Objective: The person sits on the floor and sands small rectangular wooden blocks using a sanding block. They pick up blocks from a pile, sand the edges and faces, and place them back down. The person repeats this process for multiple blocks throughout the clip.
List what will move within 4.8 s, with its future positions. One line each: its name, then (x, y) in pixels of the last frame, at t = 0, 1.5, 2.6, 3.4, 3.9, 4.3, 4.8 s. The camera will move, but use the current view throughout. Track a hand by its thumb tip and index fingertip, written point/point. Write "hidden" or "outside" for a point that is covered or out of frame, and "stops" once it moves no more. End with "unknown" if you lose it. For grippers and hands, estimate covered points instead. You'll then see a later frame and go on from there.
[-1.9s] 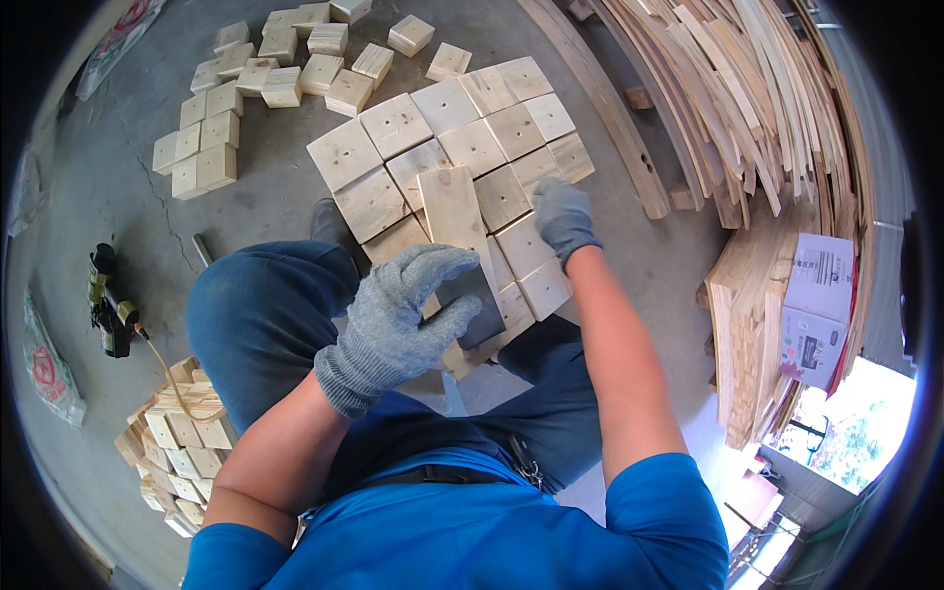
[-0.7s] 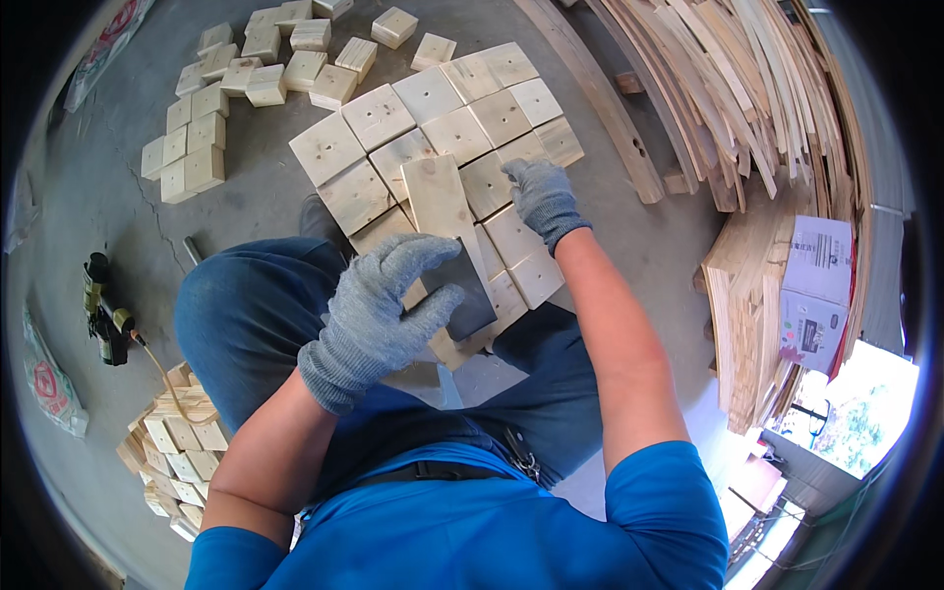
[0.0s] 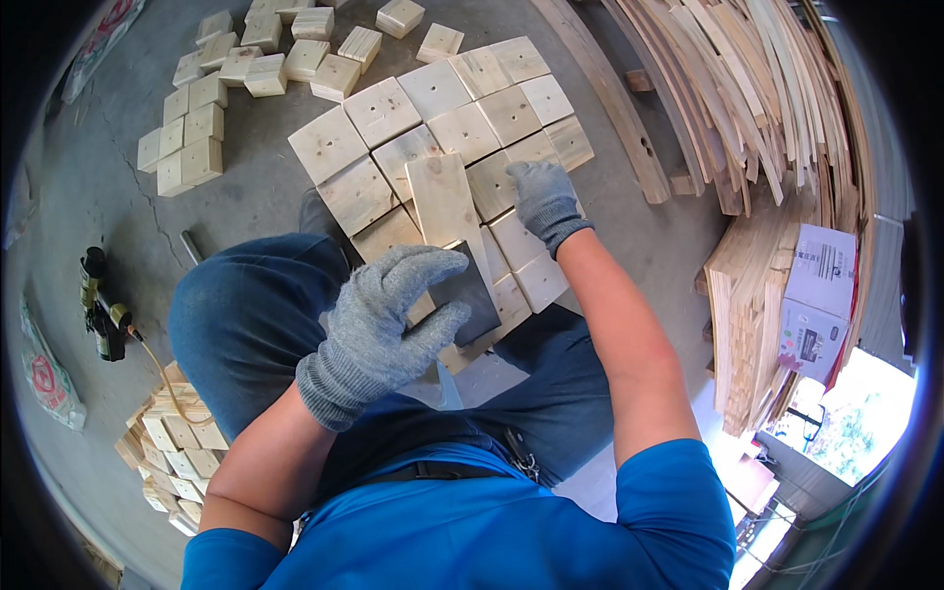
pale square wooden block: (171, 174) (171, 174) (171, 174) (171, 174) (167, 173) (186, 173) (211, 171)
pale square wooden block: (202, 161) (202, 161) (202, 161) (202, 161) (202, 161) (212, 148) (221, 137)
left hand: (452, 314)/(456, 263) (402, 260)/(399, 229) (410, 244)/(401, 207) (168, 185)/(140, 191) (188, 179)/(159, 184) (209, 185)/(184, 194) (234, 184)/(209, 146)
right hand: (521, 186)/(514, 175) (625, 377)/(630, 383) (682, 304)/(694, 293) (548, 268)/(559, 240) (600, 274)/(609, 252) (592, 254)/(598, 228) (601, 253)/(607, 227)

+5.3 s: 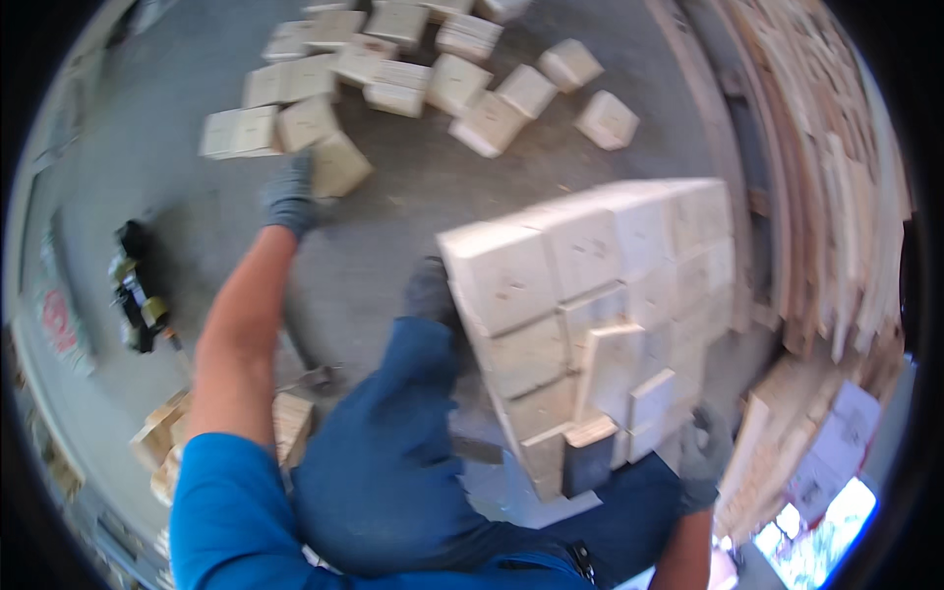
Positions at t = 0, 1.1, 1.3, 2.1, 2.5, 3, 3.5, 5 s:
pale square wooden block: (398, 87) (398, 87) (398, 87) (398, 87) (398, 87) (398, 87) (398, 87) (410, 118)
pale square wooden block: hidden (392, 252) (632, 279) (682, 279) stops
pale square wooden block: (338, 164) (498, 167) (736, 223) (723, 266) (725, 254) stops
left hand: (325, 198)/(306, 153) (422, 201)/(378, 95) (639, 227)/(646, 113) (702, 283)/(703, 213) (578, 182)/(555, 64) (315, 171)/(285, 105) (332, 148)/(324, 89) (419, 113)/(442, 61)
right hand: (688, 425)/(700, 405) (696, 485)/(712, 479) (715, 491)/(732, 485) (723, 476)/(729, 466) (729, 467)/(734, 455) (737, 485)/(739, 474) (742, 486)/(738, 477) (740, 460)/(734, 454)

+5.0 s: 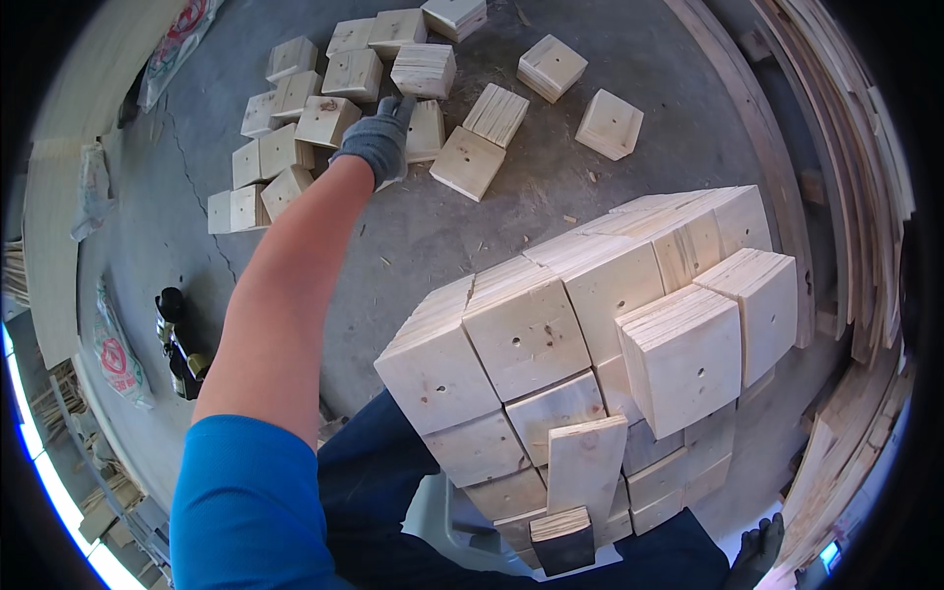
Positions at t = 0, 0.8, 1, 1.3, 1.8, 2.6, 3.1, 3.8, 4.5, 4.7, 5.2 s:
dark gray sanding block: (563, 541) (563, 541) (563, 541) (563, 541) (563, 541) (563, 541) (563, 541) (561, 511) (626, 589) (623, 576) outside
pale square wooden block: (388, 168) (388, 420) hidden hidden hidden hidden hidden hidden outside outside outside
pale square wooden block: (422, 131) (380, 184) (349, 182) (399, 299) (558, 397) (550, 422) stops
left hand: (397, 160)/(410, 98) (372, 225)/(348, 160) (349, 235)/(312, 146) (392, 354)/(313, 188) (516, 410)/(501, 312) (487, 469)/(373, 357) (527, 533)/(498, 448) (552, 488)/(525, 421) (608, 539)/(592, 481) (610, 536)/(600, 486) (605, 549)/(601, 492)
right hand: (776, 524)/(773, 513) (762, 531)/(771, 515) (763, 536)/(771, 521) (758, 540)/(767, 527) (745, 549)/(751, 538) (743, 532)/(757, 522) (621, 557)/(676, 540) (543, 515)/(602, 482) outside/(649, 536) (605, 580)/(646, 530) outside/(678, 561)

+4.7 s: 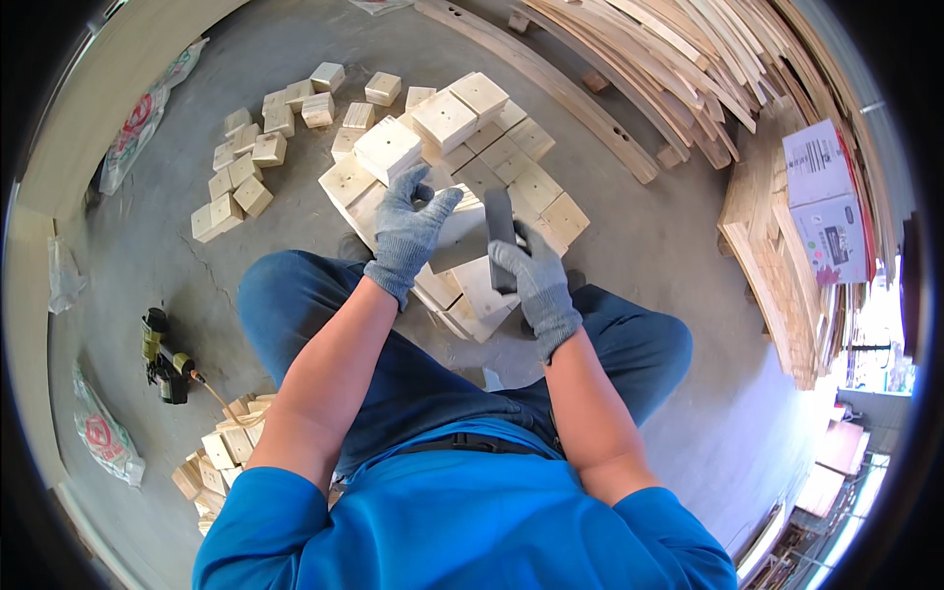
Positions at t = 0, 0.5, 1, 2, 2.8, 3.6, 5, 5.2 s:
dark gray sanding block: (500, 233) (514, 210) (498, 266) (501, 259) (510, 224) (498, 255) (495, 240) (504, 277)
pale square wooden block: (460, 229) (459, 232) (449, 214) (452, 228) (468, 240) stops
left hand: (452, 194)/(426, 172) (450, 195)/(430, 178) (433, 182)/(407, 172) (454, 256)/(415, 206) (471, 278)/(448, 218) stops
right hand: (492, 246)/(509, 225) (508, 230)/(522, 197) (512, 272)/(496, 258) (507, 265)/(498, 251) (499, 243)/(529, 205) (494, 291)/(509, 243) (489, 273)/(507, 225) (501, 311)/(517, 262)

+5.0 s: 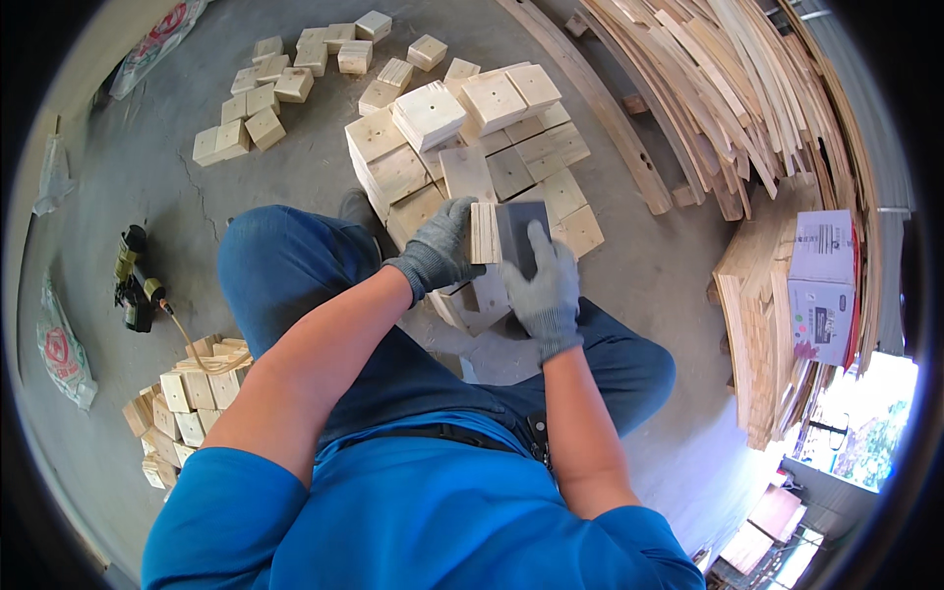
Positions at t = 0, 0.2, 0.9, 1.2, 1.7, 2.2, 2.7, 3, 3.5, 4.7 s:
dark gray sanding block: (522, 239) (522, 278) (517, 244) (513, 259) (500, 236) (492, 204) (507, 277) (503, 246) (510, 243) (520, 272)
right hand: (506, 269)/(535, 226) (508, 311)/(537, 266) (502, 278)/(528, 232) (498, 296)/(522, 249) (487, 270)/(512, 224) (483, 237)/(504, 194) (495, 314)/(515, 268) (491, 280)/(512, 233) (497, 279)/(519, 234) (508, 311)/(531, 266)

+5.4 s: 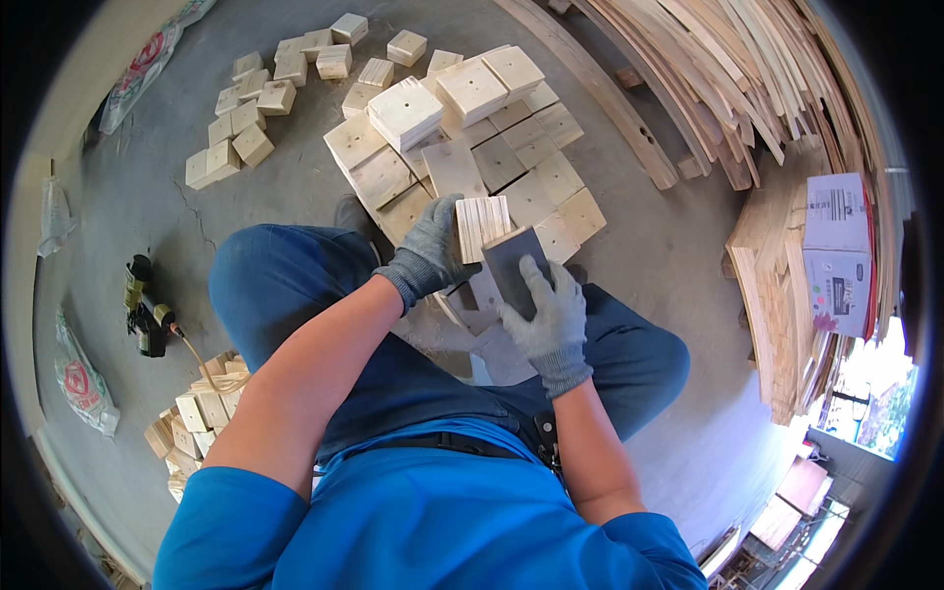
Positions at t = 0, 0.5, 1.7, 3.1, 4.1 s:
dark gray sanding block: (516, 268) (503, 180) (490, 237) (488, 241) (470, 227)
pale square wooden block: (482, 227) (480, 227) (471, 213) (460, 210) hidden
left hand: (476, 265)/(460, 200) (477, 264)/(463, 196) (480, 265)/(464, 198) (468, 264)/(463, 213) (436, 198)/(461, 201)
right hand: (507, 309)/(528, 259) (498, 216)/(519, 170) (484, 280)/(498, 224) (478, 284)/(489, 240) (461, 269)/(473, 220)

